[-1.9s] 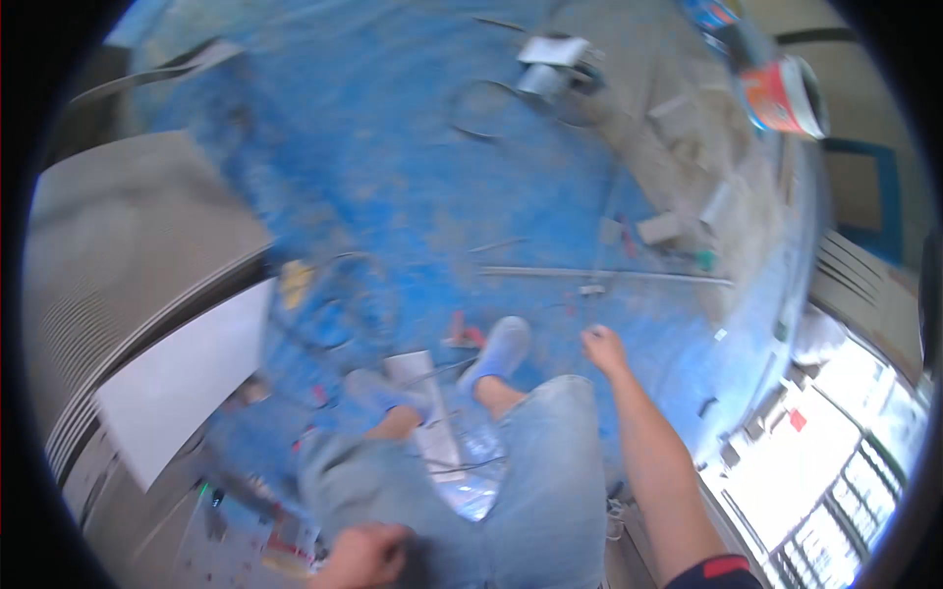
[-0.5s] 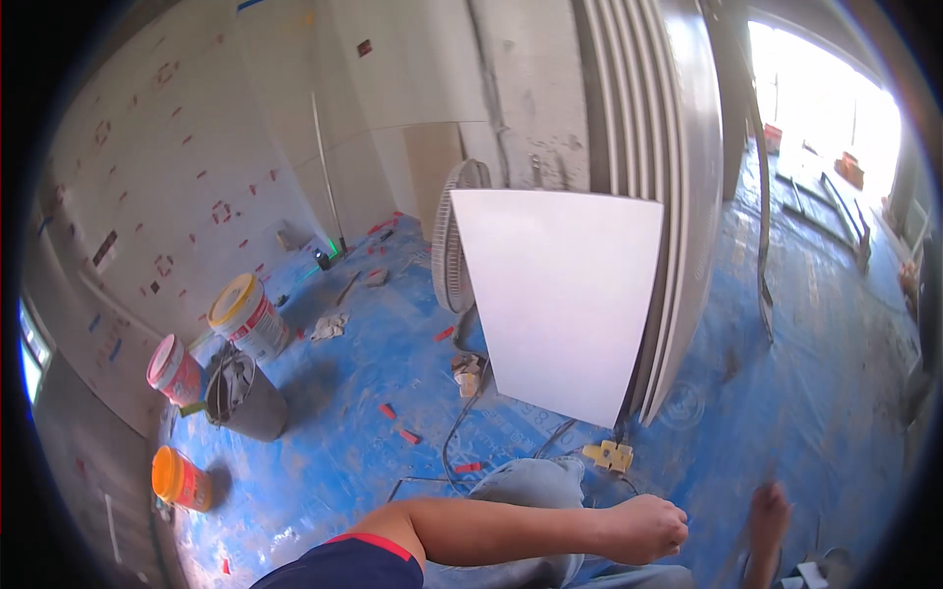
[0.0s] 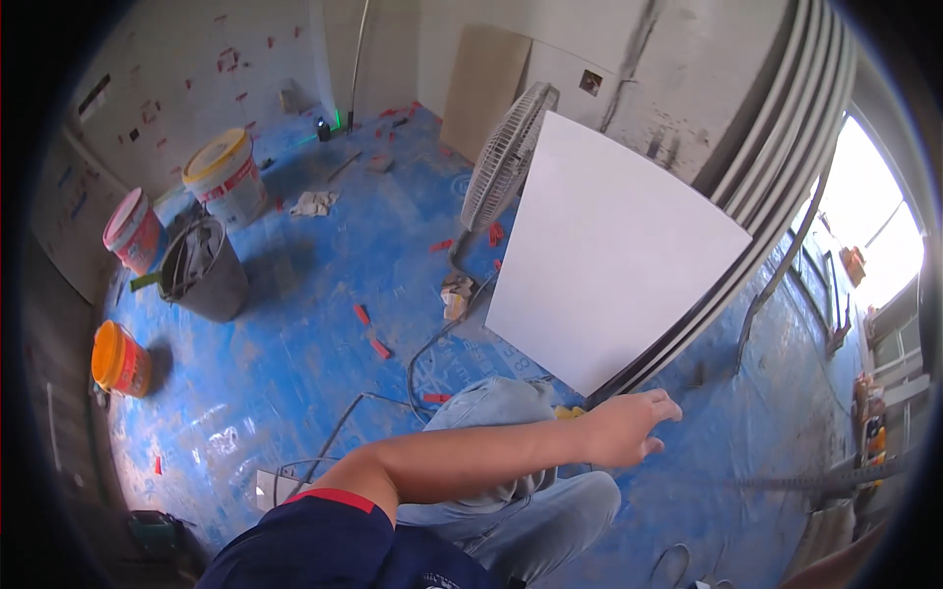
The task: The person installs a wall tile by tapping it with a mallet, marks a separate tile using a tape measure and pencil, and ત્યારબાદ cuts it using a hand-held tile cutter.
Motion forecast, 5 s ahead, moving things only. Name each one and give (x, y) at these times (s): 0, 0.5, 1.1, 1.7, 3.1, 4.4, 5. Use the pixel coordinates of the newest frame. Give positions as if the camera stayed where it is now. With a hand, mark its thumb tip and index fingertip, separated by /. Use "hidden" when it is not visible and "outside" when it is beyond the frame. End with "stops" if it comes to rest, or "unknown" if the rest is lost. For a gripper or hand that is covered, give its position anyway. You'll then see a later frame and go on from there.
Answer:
steel measuring tape strip: hidden (627, 339) (418, 367) (517, 342) (589, 173) (479, 212) (496, 57)
red marking pencil: hidden hidden hidden (564, 395) (638, 376) (699, 415) (570, 340)
left hand: (660, 448)/(674, 420) (604, 369)/(598, 323) (386, 364)/(377, 354) (430, 366)/(418, 358) (499, 154)/(517, 148) (458, 209)/(460, 149) (509, 85)/(509, 7)

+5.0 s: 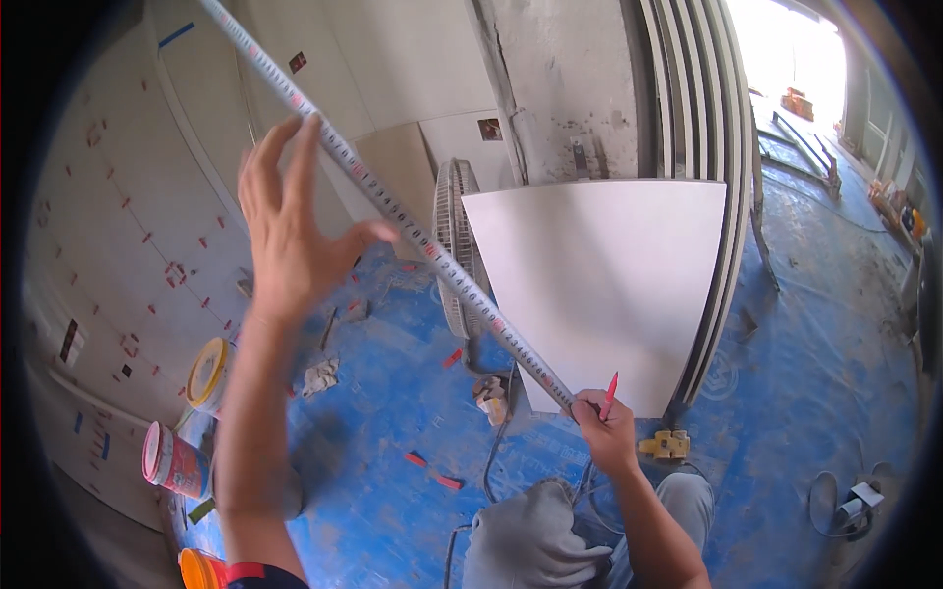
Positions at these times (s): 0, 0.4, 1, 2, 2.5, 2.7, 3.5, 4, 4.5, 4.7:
steel measuring tape strip: (371, 188) (402, 150) (443, 160) (447, 125) (445, 133) (444, 135) (458, 166) stops
red marking pencil: (609, 398) (580, 375) (544, 333) (541, 372) (526, 374) (510, 392) (485, 376) (477, 354) stops
left hand: (392, 220)/(339, 140) (426, 191)/(442, 212) (476, 209)/(471, 223) (471, 183)/(462, 195) (469, 178)/(460, 196) stops
right hand: (573, 410)/(567, 410) (554, 377)/(548, 377) (525, 335)/(523, 337) (527, 372)/(524, 378) (520, 376)/(507, 387) (514, 378)/(498, 391) (493, 361)/(488, 375) (486, 341)/(478, 352) (486, 335)/(476, 344) (486, 334)/(474, 343)

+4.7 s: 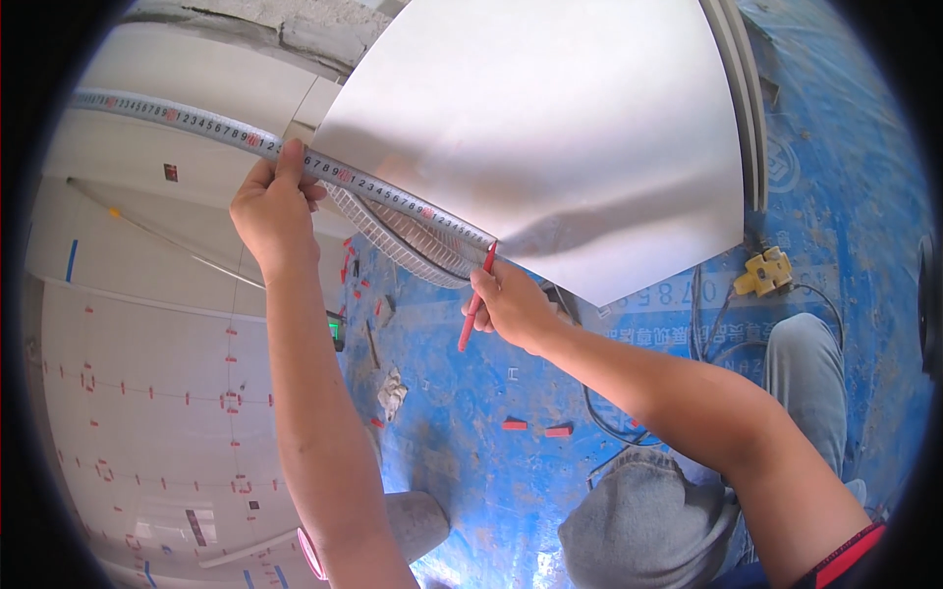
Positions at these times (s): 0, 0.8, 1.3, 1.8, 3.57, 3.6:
steel measuring tape strip: (271, 147) (269, 148) (269, 144) (248, 194) (846, 120) (846, 120)
red marking pencil: (477, 297) (475, 301) (472, 301) (601, 352) (850, 273) (853, 274)
left hand: (295, 138)/(306, 161) (297, 138)/(306, 155) (299, 136)/(307, 152) (269, 185)/(290, 204) (791, 253)/(795, 227) (791, 254)/(795, 229)
right hand: (478, 273)/(475, 289) (473, 274)/(472, 296) (471, 276)/(468, 296) (580, 327)/(583, 347) (855, 290)/(845, 247) (854, 290)/(845, 246)

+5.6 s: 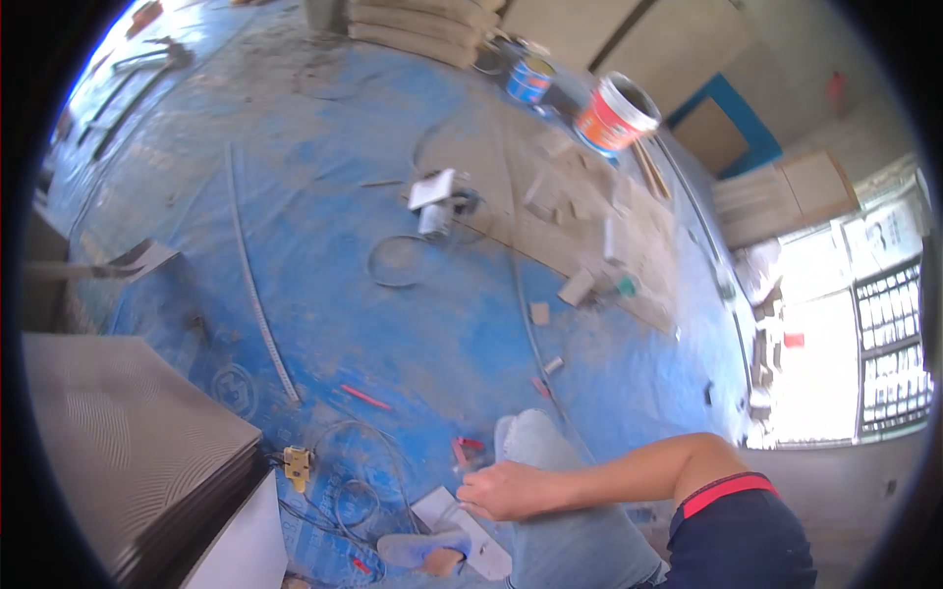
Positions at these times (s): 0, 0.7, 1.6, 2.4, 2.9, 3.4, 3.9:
large white tile: (248, 548) (248, 548) (417, 545) (423, 476) (380, 500) (422, 505) (438, 502)
white floor fan with tube stand: hidden (665, 531) (665, 531) (665, 531) (665, 532) (669, 506) (708, 400)
left hand: outside outside outside outside/(475, 569) outside outside outside
right hand: (469, 507)/(478, 499) (642, 542)/(637, 539) (674, 515)/(672, 512) (648, 504)/(645, 503) (693, 519)/(692, 518) (689, 505)/(688, 508) (714, 392)/(709, 393)

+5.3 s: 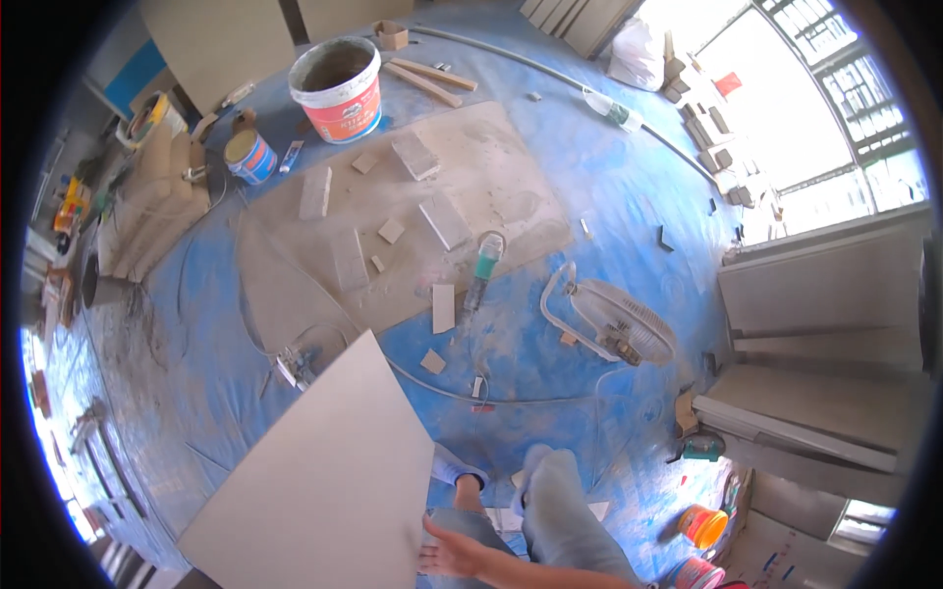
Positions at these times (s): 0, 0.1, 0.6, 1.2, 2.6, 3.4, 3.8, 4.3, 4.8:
large white tile: (324, 479) (299, 437) (342, 258) (412, 247) (401, 213) (393, 221) (392, 215) (392, 212) (382, 198)
hand-held tile cutter saw: (293, 367) (293, 367) (293, 367) (293, 367) (293, 367) (293, 367) (293, 367) (304, 399) (319, 435)
left hand: outside/(275, 568) (255, 576)/(226, 525) (228, 266)/(244, 267) (291, 287)/(290, 298) (362, 244)/(380, 220) (366, 243)/(386, 217) (366, 224)/(376, 217) (368, 239)/(387, 210) (365, 217)/(383, 198)
right hand: (423, 528)/(414, 543) (402, 494)/(376, 505) (379, 278)/(373, 288) (375, 243)/(372, 264) (638, 374)/(625, 379) (365, 445)/(349, 439) (268, 422)/(272, 424) (382, 321)/(393, 320) (322, 455)/(323, 464)

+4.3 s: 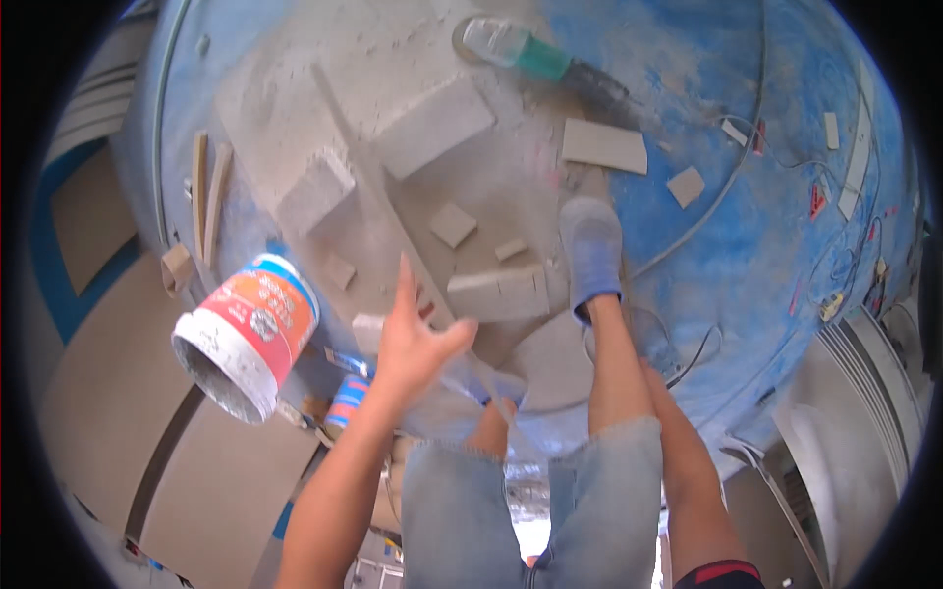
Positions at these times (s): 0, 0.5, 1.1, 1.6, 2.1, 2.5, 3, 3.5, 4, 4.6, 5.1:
large white tile: (405, 258) (377, 287) (410, 249) (430, 230) (440, 231) (447, 220) (450, 218) (453, 216) (454, 218) stops
hand-held tile cutter saw: (675, 379) (729, 380) (721, 306) (616, 65) outside outside outside outside outside (335, 5) (338, 12)
left hand: (471, 320)/(401, 260) (424, 332)/(378, 274) (500, 394)/(450, 351) (525, 390)/(462, 351) (525, 397)/(467, 355) (532, 394)/(472, 352) unknown
right hand: (585, 237)/(585, 218) (747, 398)/(750, 390) (810, 352)/(791, 344) (682, 150)/(675, 82) (387, 70)/(392, 5) (334, 48)/(333, 13) (327, 33)/(320, 5) (320, 39)/outside (322, 47)/(326, 6) (313, 58)/(312, 16) (312, 69)/(316, 10)

